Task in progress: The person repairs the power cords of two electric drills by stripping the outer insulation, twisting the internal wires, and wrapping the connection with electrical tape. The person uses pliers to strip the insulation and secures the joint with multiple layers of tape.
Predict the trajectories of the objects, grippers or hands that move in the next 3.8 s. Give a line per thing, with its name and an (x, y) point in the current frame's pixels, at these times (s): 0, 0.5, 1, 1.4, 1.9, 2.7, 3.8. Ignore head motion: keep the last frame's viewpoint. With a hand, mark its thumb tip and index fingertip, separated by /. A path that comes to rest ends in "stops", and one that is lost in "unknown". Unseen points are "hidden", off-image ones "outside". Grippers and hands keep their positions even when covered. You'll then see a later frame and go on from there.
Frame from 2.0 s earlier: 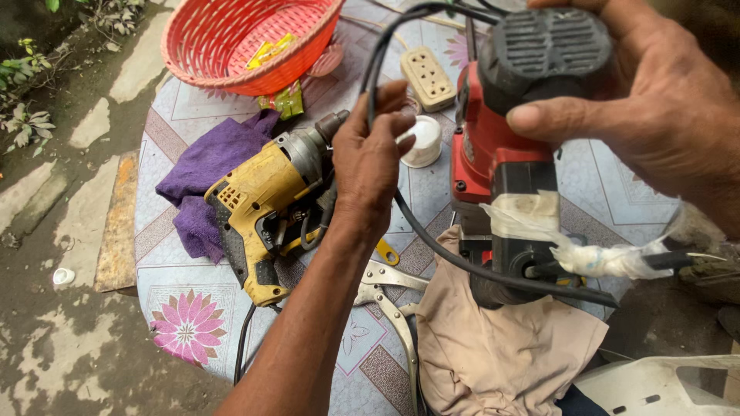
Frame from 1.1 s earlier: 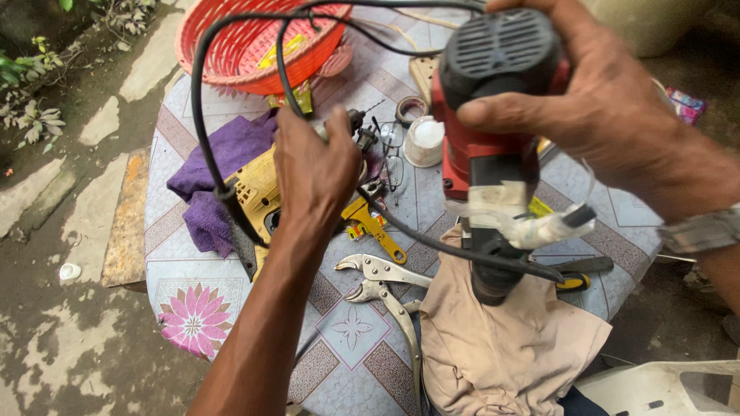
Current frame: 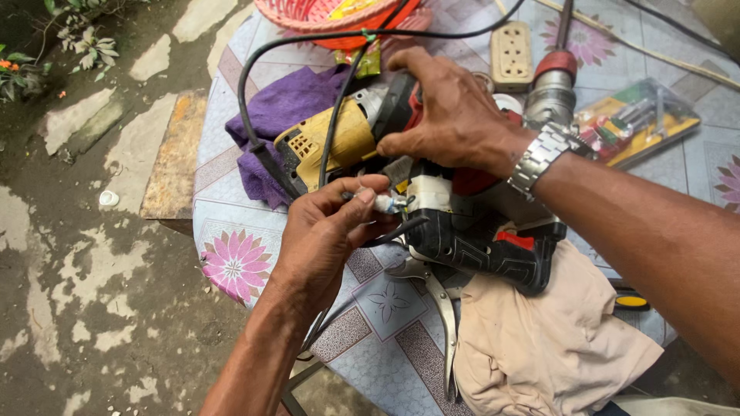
red and black rotary hammer drill: (474, 185) (477, 166) stops
white plastic wrapping strip: (384, 203) (379, 206) (383, 207) (377, 210) (375, 209) (383, 199) (397, 214)
left hand: (370, 190)/(384, 185) (355, 191)/(363, 190) (364, 194)/(368, 190) (357, 199)/(357, 195) (348, 191)/(352, 200) (349, 168)/(368, 190) (380, 204)/(386, 226)
right hand: (386, 152)/(396, 64) (427, 181)/(435, 193) (398, 233)/(410, 207) (390, 233)/(408, 218) (391, 232)/(412, 218) (393, 221)/(400, 214) (414, 217)/(415, 201)

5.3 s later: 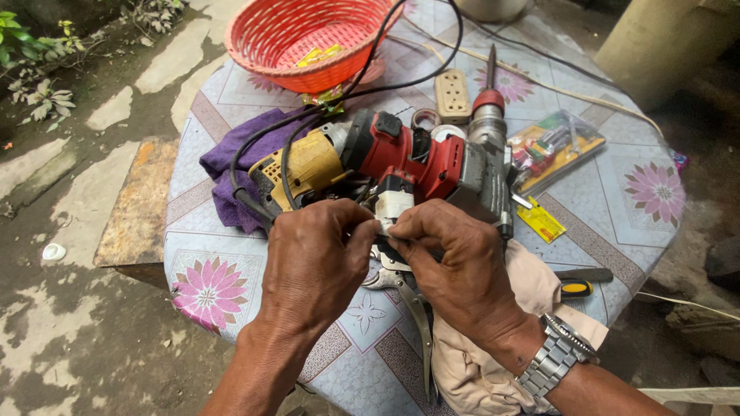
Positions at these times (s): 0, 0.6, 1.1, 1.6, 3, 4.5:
white plastic wrapping strip: (383, 226) (379, 229) (383, 228) (387, 230) (391, 229) (380, 209)
right hand: (394, 241)/(397, 233) (397, 245)/(400, 238) (393, 249)/(401, 238) (400, 236)/(408, 241) (405, 224)/(409, 226) (401, 207)/(403, 212)

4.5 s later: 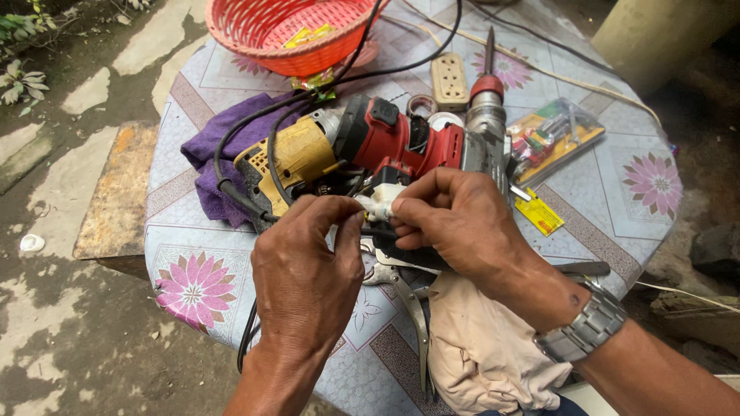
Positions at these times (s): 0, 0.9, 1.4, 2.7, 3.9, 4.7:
white plastic wrapping strip: (377, 207) (374, 207) (376, 210) (364, 204) (361, 204) (362, 223)
left hand: (360, 216)/(359, 211) (360, 213)/(364, 229) (357, 216)/(358, 221) (345, 220)/(343, 216) (354, 218)/(347, 218) (356, 233)/(346, 235)
right hand: (399, 204)/(400, 208) (389, 194)/(392, 192) (385, 203)/(390, 200) (351, 187)/(367, 190) (348, 181)/(372, 191) (344, 203)/(365, 208)

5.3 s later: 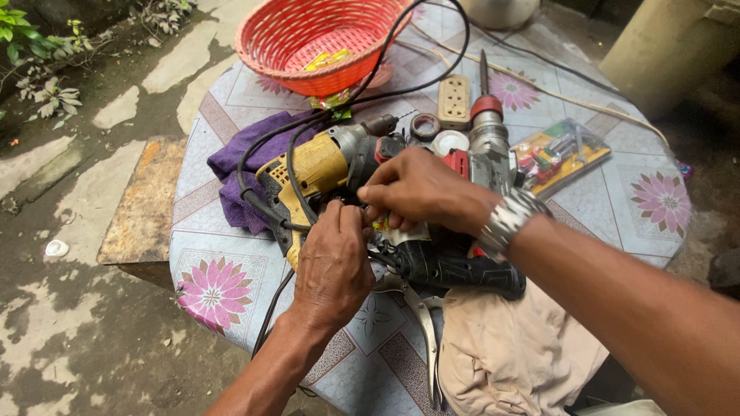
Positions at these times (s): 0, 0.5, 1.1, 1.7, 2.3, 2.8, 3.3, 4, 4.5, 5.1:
red and black rotary hammer drill: (457, 168) (457, 168) (457, 168) (457, 168) (442, 195) (431, 191) (452, 178) (508, 161) (503, 171) (503, 180)
black power cord: (289, 159) (292, 162) (294, 162) (304, 156) (311, 160) (310, 163) (323, 155) (351, 131) (331, 135) (314, 150)
white plastic wrapping strip: (377, 222) (376, 230) (377, 238) (393, 226) (399, 232) (396, 236) (399, 221) (436, 166) (422, 155) (406, 171)
left hand: (359, 229)/(359, 225) (356, 219)/(357, 226) (353, 217)/(358, 226) (383, 217)/(387, 224) (412, 239)/(400, 247) (409, 247)/(395, 245) (413, 227)/(396, 223) (444, 180)/(430, 172) (439, 162)/(419, 168) (399, 191)/(401, 185)
right hand: (362, 192)/(367, 205) (390, 242)/(398, 241) (400, 245)/(400, 244) (399, 226)/(406, 234) (426, 219)/(417, 162) (433, 217)/(424, 175) (443, 206)/(422, 147) (506, 180)/(502, 134) (490, 182)/(511, 164) (418, 157)/(404, 140)

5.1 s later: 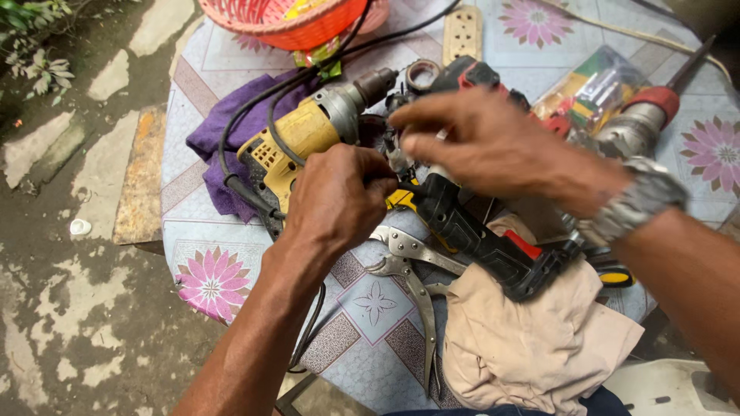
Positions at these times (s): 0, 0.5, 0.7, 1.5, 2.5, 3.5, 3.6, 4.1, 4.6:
black power cord: (283, 148) (291, 156) (302, 161) (262, 164) stops
white plastic wrapping strip: (399, 159) (425, 164) (427, 166) (418, 151) (413, 133) (335, 101) (329, 103) (339, 77) (355, 105)
left hand: (391, 186)/(394, 176) (378, 223)/(378, 226) (405, 243)/(411, 235) (409, 157)/(392, 123) (400, 145)/(404, 146) outside outside/(213, 3) (389, 152)/(373, 160) (382, 152)/(370, 157)
right hand: (408, 148)/(394, 122) (410, 146)/(429, 157) (408, 147)/(428, 156) (431, 138)/(423, 116) (406, 95)/(399, 76) (396, 188)/(399, 180) (393, 183)/(396, 178) (399, 175)/(396, 167) (399, 180)/(404, 175)

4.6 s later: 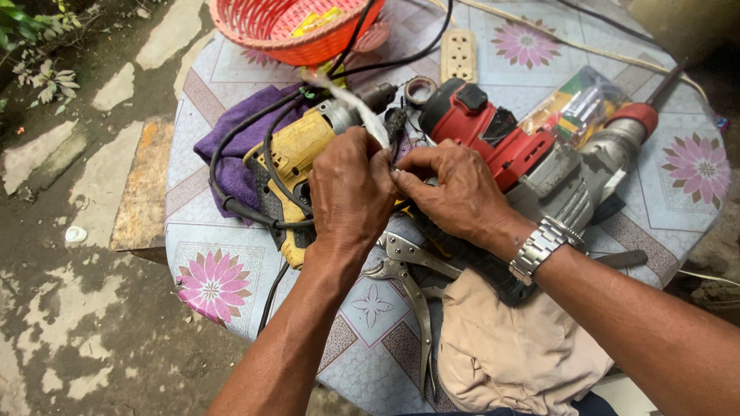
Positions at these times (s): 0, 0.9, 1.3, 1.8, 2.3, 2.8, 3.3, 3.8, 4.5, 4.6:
black power cord: (269, 164) (269, 164) (269, 164) (269, 164) (269, 164) (269, 164) (274, 183) (272, 182) (261, 172) (258, 172)
white plastic wrapping strip: (358, 106) (320, 97) (317, 113) (269, 62) (291, 120) (252, 146) stops
left hand: (382, 152)/(371, 157) (376, 164)/(379, 153) (364, 153)/(357, 156) (254, 43)/(263, 62) (328, 153)/(330, 141) (386, 189)/(383, 190) (407, 221)/(400, 213) (394, 199)/(377, 184) (376, 167)/(378, 159) (376, 166)/(377, 157)
right hand: (398, 179)/(403, 175) (391, 186)/(398, 178) (391, 184)/(403, 183) (396, 195)/(408, 192) (409, 178)/(404, 173) (415, 193)/(407, 181) (420, 195)/(418, 195) (395, 221)/(411, 176) (393, 195)/(416, 185) (397, 198)/(415, 189)

